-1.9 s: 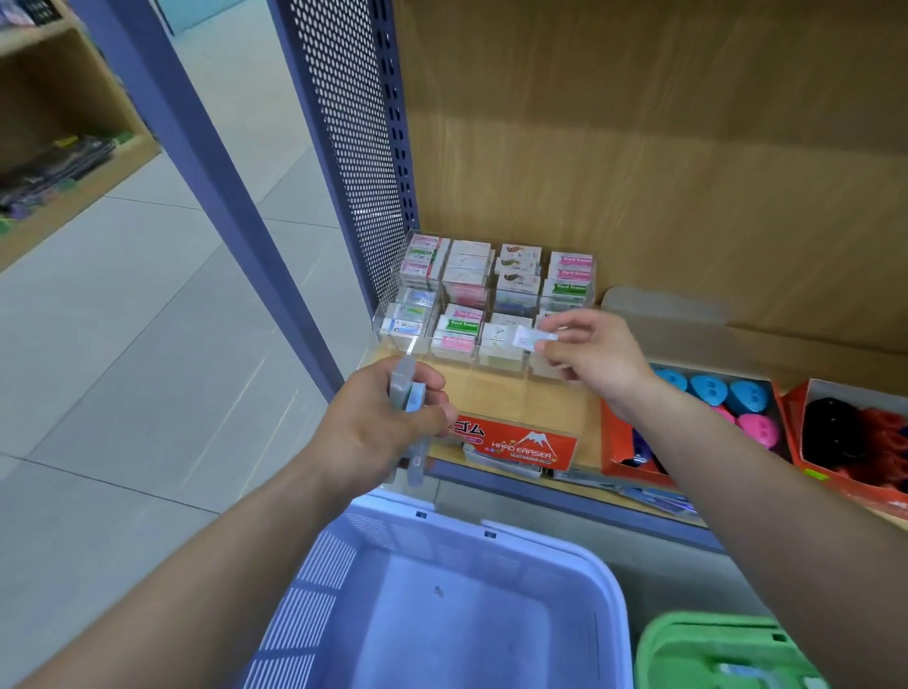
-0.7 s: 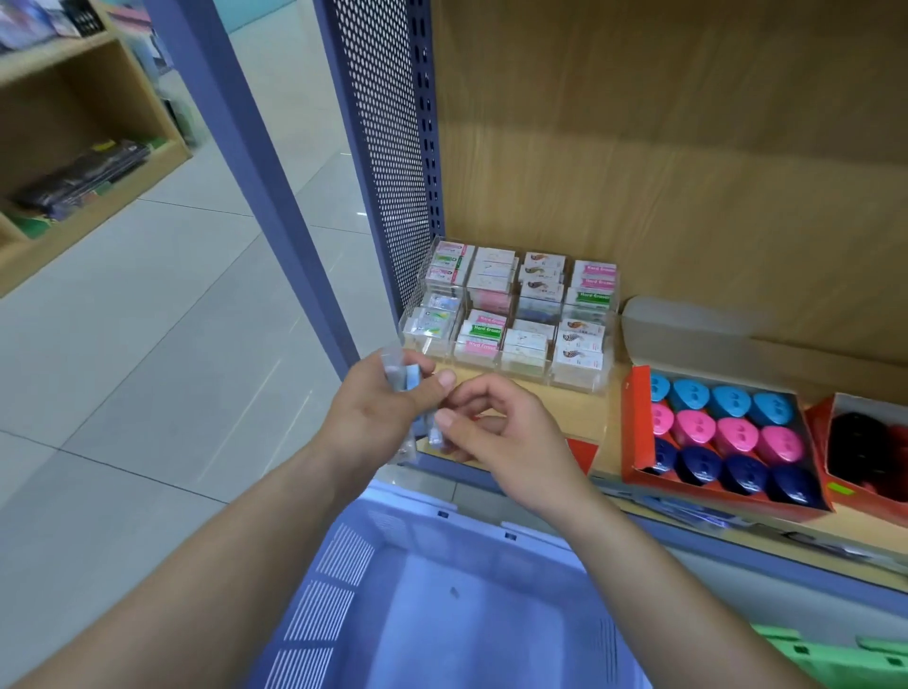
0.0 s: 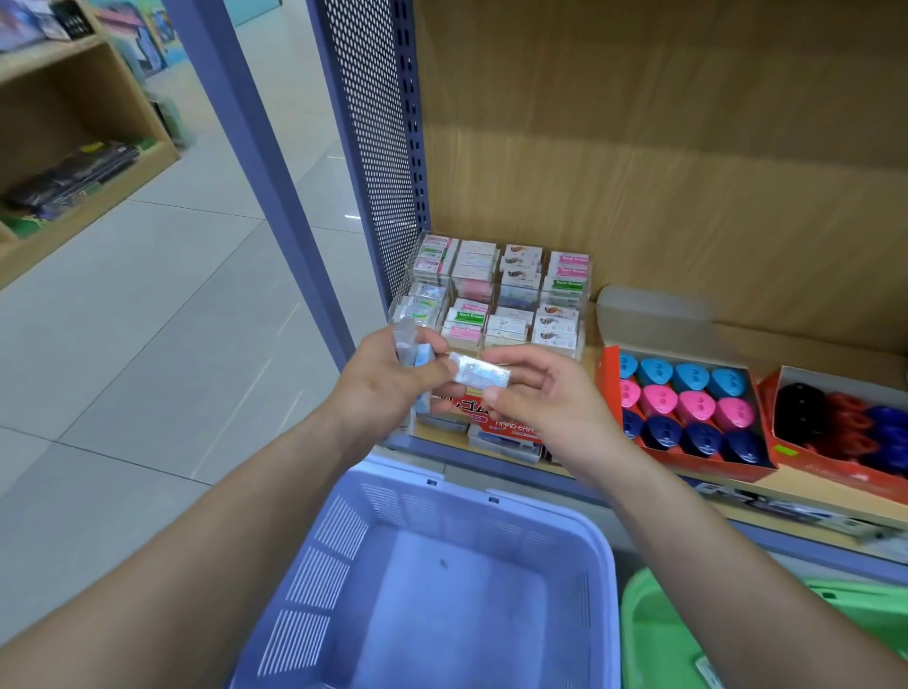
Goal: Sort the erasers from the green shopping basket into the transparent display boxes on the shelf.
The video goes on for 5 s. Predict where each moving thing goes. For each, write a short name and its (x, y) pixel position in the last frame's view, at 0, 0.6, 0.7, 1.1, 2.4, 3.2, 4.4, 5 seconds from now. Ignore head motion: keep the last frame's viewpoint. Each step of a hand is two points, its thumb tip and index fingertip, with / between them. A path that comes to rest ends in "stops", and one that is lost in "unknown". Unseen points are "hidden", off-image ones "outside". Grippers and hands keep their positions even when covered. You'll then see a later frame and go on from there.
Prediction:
clear wrapped eraser: (480, 374) (424, 291) (417, 298) (411, 295) (411, 295) hidden hidden hidden
clear wrapped eraser: (406, 341) (355, 354) (356, 355) (381, 357) (427, 273) (424, 285) (424, 285) hidden
light blue and white eraser: (423, 358) (369, 379) (369, 381) (393, 380) (362, 357) (388, 347) (544, 370) (506, 307)
white eraser with brown picture: hidden hidden hidden hidden hidden hidden (434, 391) (422, 367)
left hand: (456, 366)/(446, 355) (392, 379)/(378, 373) (392, 380)/(377, 372) (412, 382)/(400, 362) (390, 347)/(382, 338) (419, 334)/(400, 337) (435, 386)/(462, 351) (442, 364)/(435, 347)
right hand: (485, 396)/(483, 362) (434, 291)/(430, 280) (430, 298)/(427, 288) (378, 342)/(386, 341) (445, 281)/(442, 271) (402, 385)/(416, 367) (560, 372)/(559, 360) (516, 292)/(517, 289)

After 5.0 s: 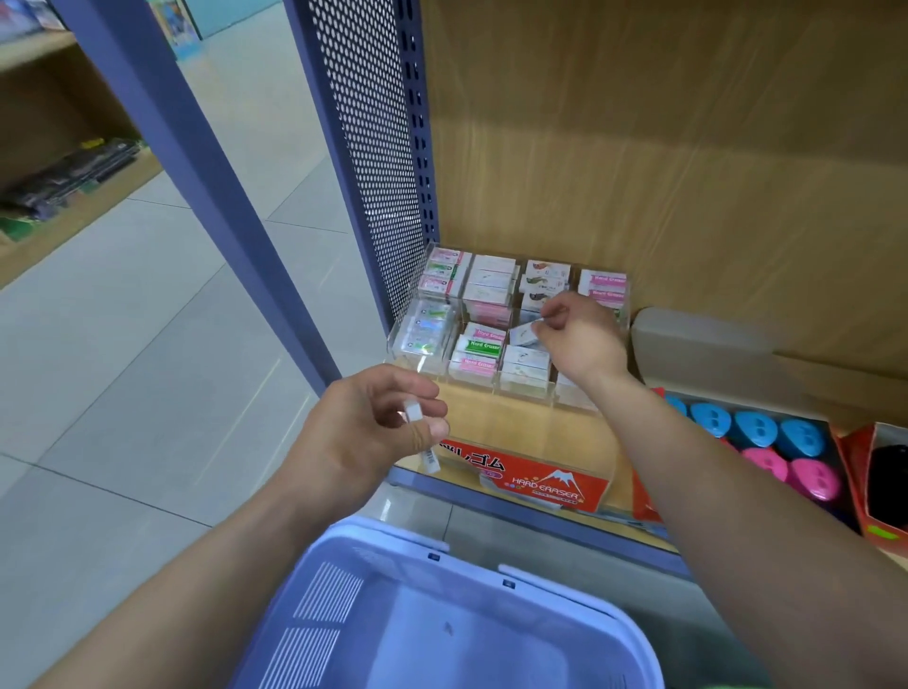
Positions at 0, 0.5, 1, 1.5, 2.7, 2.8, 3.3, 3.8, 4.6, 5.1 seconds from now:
white eraser with brown picture: (421, 430) (441, 416) (470, 421) (588, 355) (609, 350) stops
left hand: (446, 429)/(439, 405) (437, 427)/(436, 412) (456, 448)/(463, 406) (468, 447)/(468, 417) outside outside outside outside outside outside
right hand: (540, 319)/(541, 315) (556, 325)/(553, 325) (485, 434)/(478, 406) (602, 363)/(597, 346) outside outside outside outside outside outside

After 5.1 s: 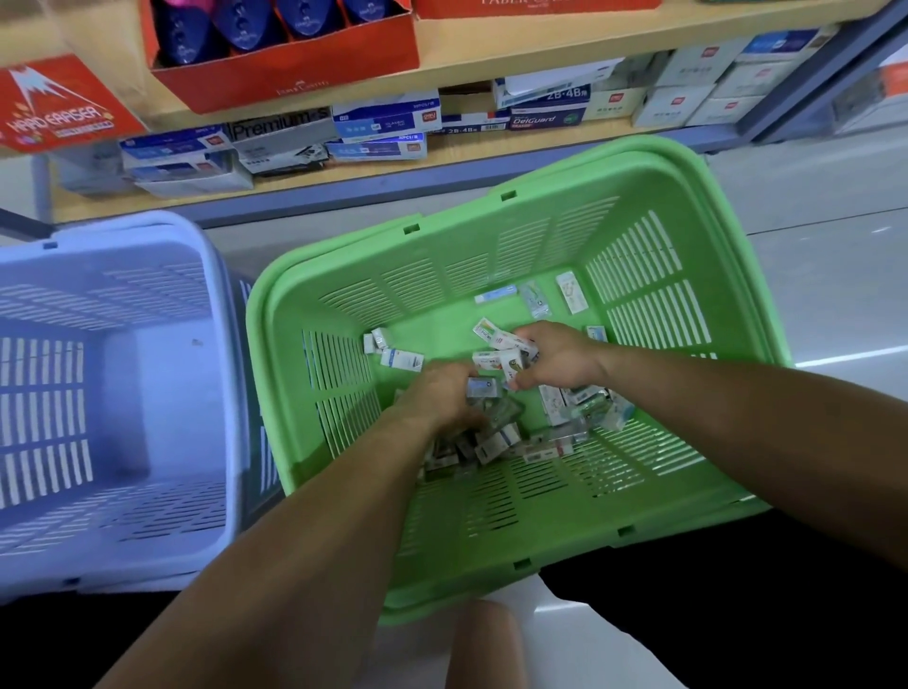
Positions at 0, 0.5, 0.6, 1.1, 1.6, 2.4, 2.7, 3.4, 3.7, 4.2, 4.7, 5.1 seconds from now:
handful of small erasers: (498, 362) (482, 318) (483, 331) (481, 406) (457, 389) (414, 356) (421, 351) (406, 336) (396, 333) (299, 268) outside outside
white eraser with brown picture: hidden hidden hidden hidden hidden hidden (457, 329) (448, 349) (451, 349) (426, 245) outside outside
white eraser with green stripe: hidden hidden hidden hidden hidden hidden (420, 309) (389, 287) (391, 287) (305, 191) outside outside
pink and white eraser: hidden hidden hidden hidden hidden (451, 375) (467, 368) (423, 331) (401, 311) (355, 272) outside outside
left hand: (489, 417)/(483, 388) (487, 312)/(439, 293) (502, 335)/(469, 296) (493, 399)/(482, 360) (478, 408)/(460, 328) (436, 331)/(415, 293) (445, 328)/(426, 299) (438, 319)/(423, 294) (444, 322)/(431, 289) (371, 249)/(359, 202) outside outside
right hand: (511, 388)/(502, 357) (491, 353)/(489, 328) (490, 367)/(485, 336) (480, 429)/(487, 366) (450, 368)/(464, 342) (449, 335)/(452, 322) (461, 337)/(476, 321) (456, 361)/(468, 332) (456, 359)/(469, 326) (442, 263)/(435, 222) outside outside

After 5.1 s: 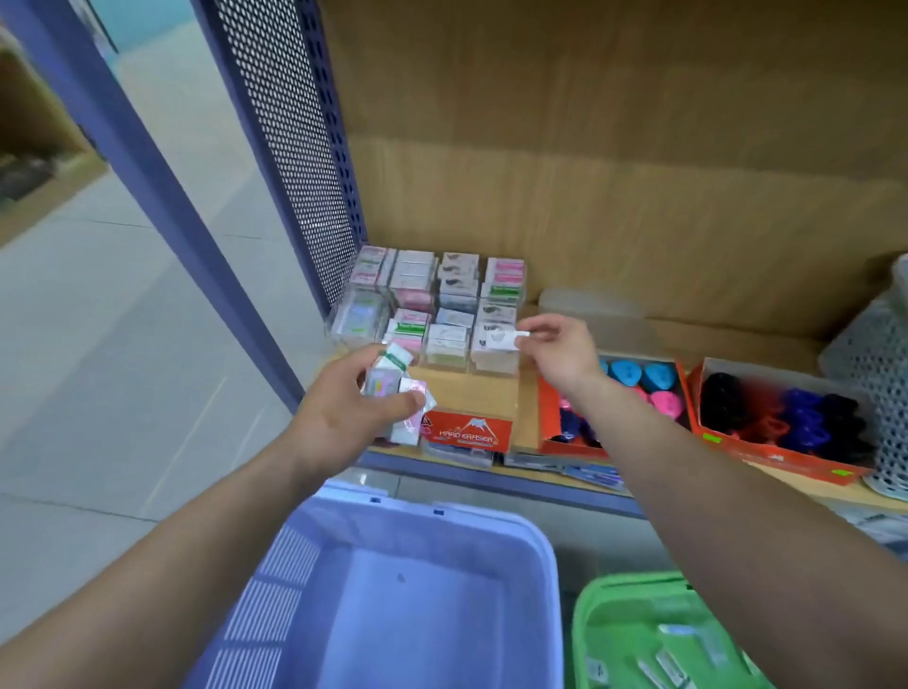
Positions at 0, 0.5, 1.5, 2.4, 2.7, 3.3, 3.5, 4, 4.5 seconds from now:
handful of small erasers: (397, 391) (395, 385) (385, 391) (409, 407) (409, 403) (407, 396) (411, 402) (378, 395) (305, 375)
white eraser with brown picture: (505, 340) (491, 342) (477, 409) stops
white eraser with green stripe: (396, 358) (392, 356) (382, 362) (472, 364) (475, 364) (453, 373) (470, 373) (473, 339) (360, 318)
pink and white eraser: (409, 413) (407, 403) (396, 414) (421, 421) (421, 415) (423, 408) (423, 415) (389, 409) (320, 388)
clear purple eraser: (382, 384) (383, 379) (375, 386) (394, 394) (394, 389) (395, 384) (398, 391) (367, 387) (294, 369)
left hand: (424, 395)/(420, 372) (421, 384)/(416, 359) (410, 394)/(403, 369) (435, 400)/(427, 373) (431, 394)/(422, 370) (433, 385)/(421, 364) (434, 392)/(424, 370) (402, 389)/(388, 365) (332, 368)/(315, 348)
right hand: (517, 341)/(516, 329) (499, 343)/(492, 330) (485, 396)/(471, 390) (476, 345)/(467, 339) (461, 362)/(464, 354) (453, 398)/(455, 363) (472, 381)/(464, 360) (473, 339)/(476, 327) (366, 319)/(364, 309)

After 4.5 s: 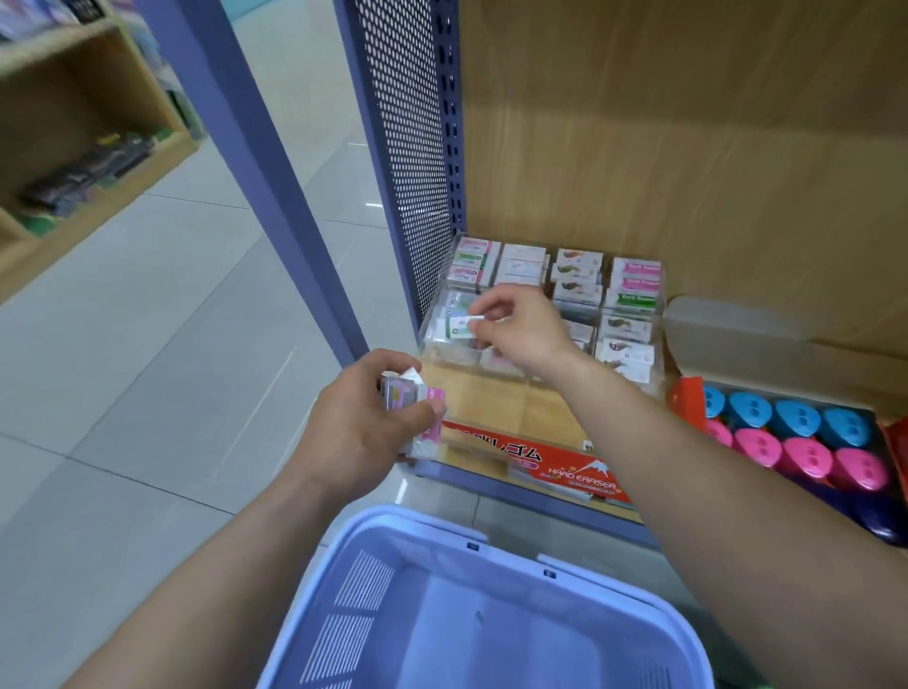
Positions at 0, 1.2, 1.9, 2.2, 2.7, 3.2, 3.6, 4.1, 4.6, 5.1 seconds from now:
handful of small erasers: (411, 402) (385, 421) (463, 446) (449, 419) (440, 405) (422, 401) (421, 403) (443, 399) (457, 400) (441, 419)
white eraser with green stripe: (465, 327) (445, 310) hidden hidden hidden hidden hidden hidden hidden hidden
pink and white eraser: (428, 420) (409, 436) (489, 467) (494, 451) (526, 308) (512, 319) stops
white eraser with blue stripe: hidden hidden hidden hidden (464, 422) (447, 417) (443, 416) (473, 414) (524, 406) (564, 405)
white eraser with orange picture: hidden hidden hidden (463, 409) (443, 385) (424, 383) (421, 383) (452, 380) (475, 389) (457, 414)
clear purple eraser: (399, 393) (369, 410) (446, 436) (442, 420) (427, 399) (408, 397) (403, 396) (427, 396) (447, 402) (435, 421)
left hand: (445, 396)/(424, 368) (424, 414)/(403, 386) (529, 446)/(492, 401) (494, 427)/(478, 402) (463, 412)/(456, 376) (447, 408)/(436, 373) (445, 407)/(433, 373) (480, 410)/(466, 364) (500, 418)/(487, 377) (471, 430)/(457, 400)
right hand: (472, 328)/(473, 317) (431, 385)/(419, 380) (501, 460)/(491, 423) (507, 455)/(497, 405) (544, 309)/(542, 300) (530, 307)/(530, 307) (526, 323)/(512, 305) (497, 412)/(487, 387) (546, 407)/(538, 396) (568, 408)/(571, 394)

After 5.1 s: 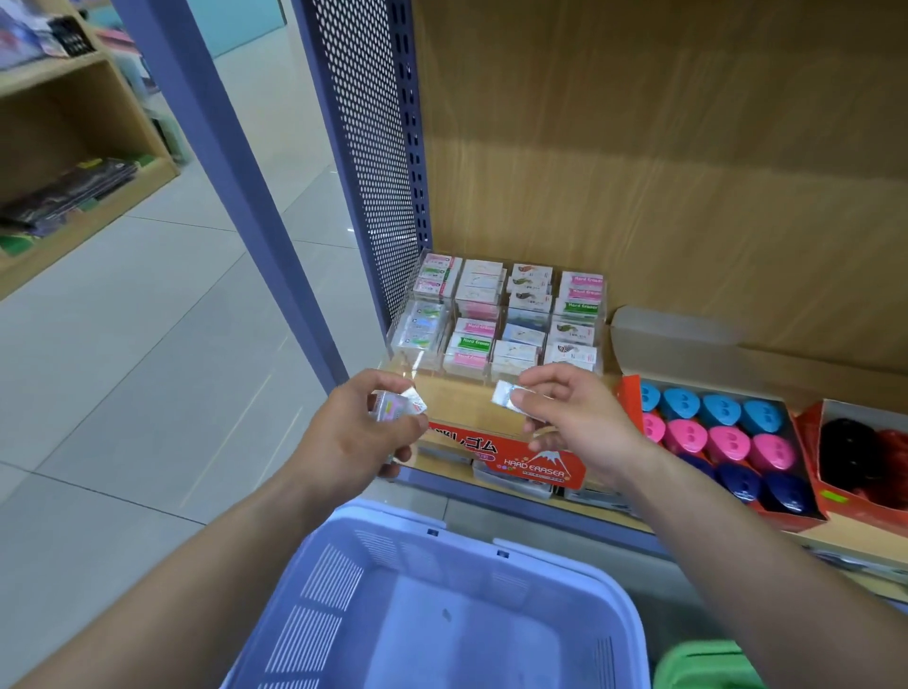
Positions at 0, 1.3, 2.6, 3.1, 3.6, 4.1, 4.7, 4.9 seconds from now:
handful of small erasers: (399, 405) (342, 402) hidden hidden hidden hidden hidden hidden
white eraser with blue stripe: (512, 396) (425, 402) stops
white eraser with orange picture: (413, 401) (360, 399) (407, 397) (496, 388) (560, 408) (554, 427) (563, 441) hidden
clear purple eraser: (393, 406) (327, 404) (346, 394) (367, 426) (419, 422) (451, 418) (527, 409) (526, 417)
left hand: (425, 414)/(413, 389) (367, 429)/(362, 396) (391, 418)/(383, 391) (384, 434)/(391, 426) (438, 422)/(437, 414) (465, 422)/(468, 419) (520, 423)/(514, 394) (509, 426)/(511, 396)
right hand: (513, 397)/(517, 386) (405, 377)/(391, 376) (419, 412)/(417, 383) (502, 398)/(503, 380) (568, 404)/(572, 402) (565, 414)/(552, 415) (555, 410)/(543, 396) (549, 415)/(539, 401)

